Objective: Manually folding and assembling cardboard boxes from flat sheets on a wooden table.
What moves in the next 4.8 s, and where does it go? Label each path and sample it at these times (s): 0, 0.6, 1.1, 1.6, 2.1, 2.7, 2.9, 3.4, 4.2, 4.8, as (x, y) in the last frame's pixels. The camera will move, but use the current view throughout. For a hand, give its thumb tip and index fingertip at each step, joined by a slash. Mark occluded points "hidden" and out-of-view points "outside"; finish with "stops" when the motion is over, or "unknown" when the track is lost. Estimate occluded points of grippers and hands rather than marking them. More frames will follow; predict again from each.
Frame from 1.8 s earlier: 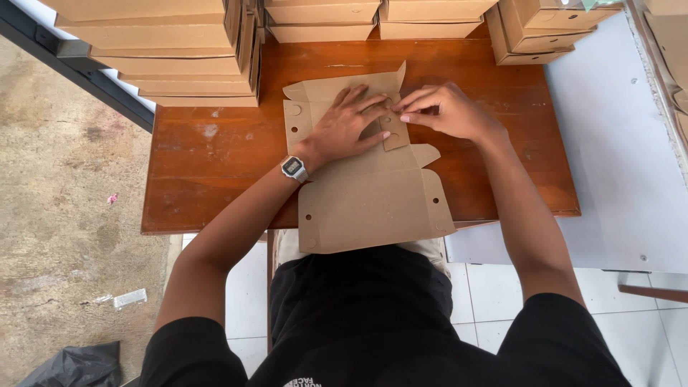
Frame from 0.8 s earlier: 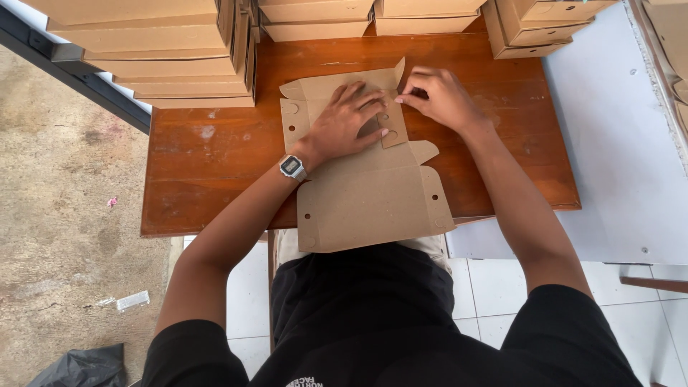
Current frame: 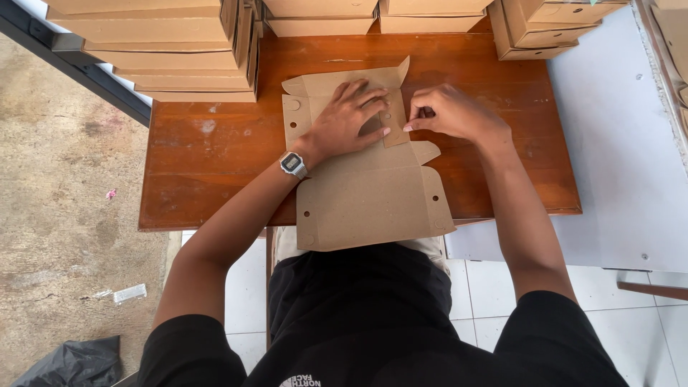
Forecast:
left hand: (387, 131)/(385, 112) (388, 131)/(387, 110) (398, 154)/(387, 79) (394, 145)/(371, 142) (396, 154)/(380, 142) (398, 153)/(381, 141) (398, 153)/(381, 142) (397, 153)/(381, 142) (397, 152)/(381, 142) (404, 177)/(390, 146)
right hand: (410, 128)/(418, 126) (410, 138)/(419, 135) (433, 138)/(439, 148) (424, 166)/(408, 161) (414, 148)/(421, 148) (418, 138)/(426, 141) (419, 139)/(426, 142) (415, 143)/(425, 145) (420, 159)/(428, 159) (438, 211)/(431, 189)

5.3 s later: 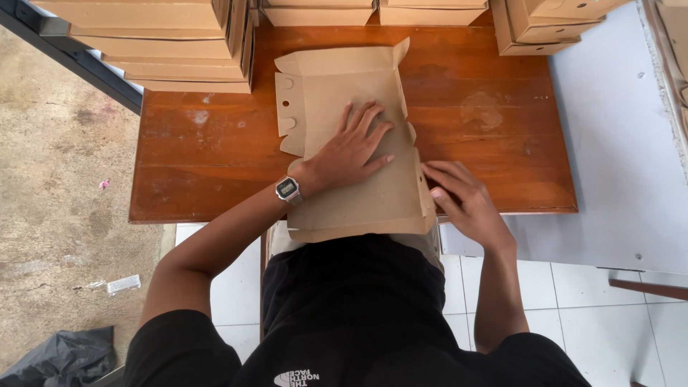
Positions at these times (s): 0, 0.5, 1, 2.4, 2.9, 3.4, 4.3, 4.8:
left hand: (393, 156)/(392, 128) (396, 157)/(410, 161) (403, 176)/(401, 166) (404, 174)/(404, 168) (404, 175)/(407, 172) (403, 176)/(412, 175) (402, 187)/(416, 190) (403, 188)/(416, 193)
right hand: (430, 188)/(418, 167) (436, 229)/(448, 173) (412, 206)/(406, 191) (420, 164)/(426, 165) (421, 179)/(425, 181) (421, 188)/(428, 190) (423, 197)/(428, 197) (422, 208)/(430, 201)

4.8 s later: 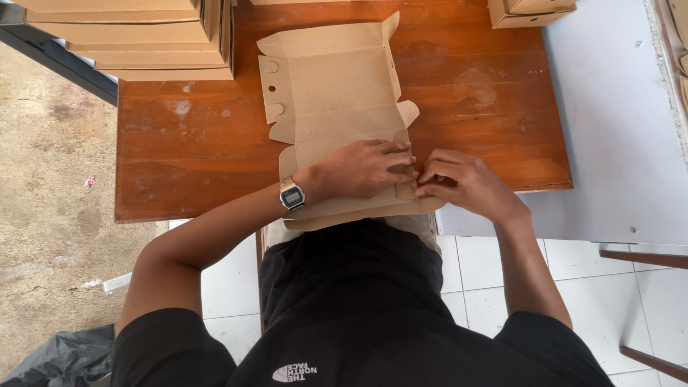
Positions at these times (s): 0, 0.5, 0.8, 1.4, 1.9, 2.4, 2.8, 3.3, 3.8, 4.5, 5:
flat die-cut cardboard box blank: (343, 123) (346, 120) (357, 134) (356, 130) (356, 129) (356, 130) (358, 130) (358, 132) (351, 147) (343, 146) (352, 139)
left hand: (396, 173)/(410, 178) (394, 171)/(389, 119) (406, 179)/(398, 129) (445, 178)/(466, 146) (453, 187)/(460, 143) (452, 184)/(461, 145) (451, 185)/(458, 146) (361, 154)/(335, 110) (361, 147)/(381, 117) (343, 148)/(377, 130) (361, 159)/(389, 148)
right hand: (417, 193)/(424, 186) (470, 195)/(461, 184) (456, 182)/(471, 144) (466, 143)/(469, 133) (471, 122)/(470, 120) (469, 121)/(471, 121) (474, 130)/(478, 125) (513, 104)/(498, 121) (512, 91)/(495, 116) (444, 109)/(445, 91) (452, 186)/(450, 181)

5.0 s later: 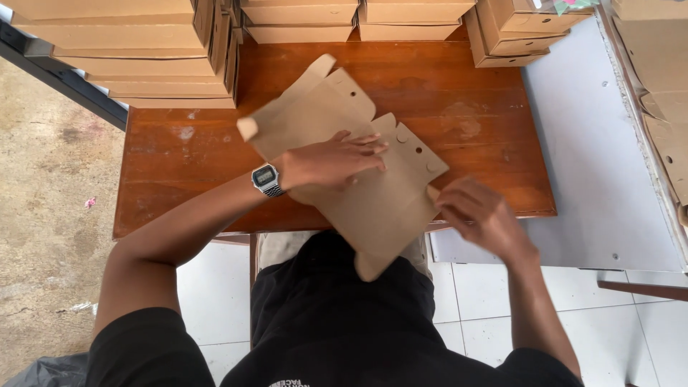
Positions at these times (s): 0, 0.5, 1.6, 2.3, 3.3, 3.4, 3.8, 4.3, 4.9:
flat die-cut cardboard box blank: (344, 163) (352, 146) (375, 127) stops
left hand: (352, 182)/(379, 172) (363, 208)/(388, 178) (339, 218)/(375, 168) (339, 218)/(374, 168) (377, 168)/(381, 157) (374, 157)/(383, 142) (377, 179)/(393, 163) stops
right hand: (438, 209)/(436, 204) (368, 261)/(362, 253) (352, 201)/(357, 204) (339, 218)/(352, 212) (388, 205)/(395, 177) (368, 208)/(379, 170) (380, 192)/(379, 179) (403, 164)/(406, 166) (406, 161)/(409, 164)

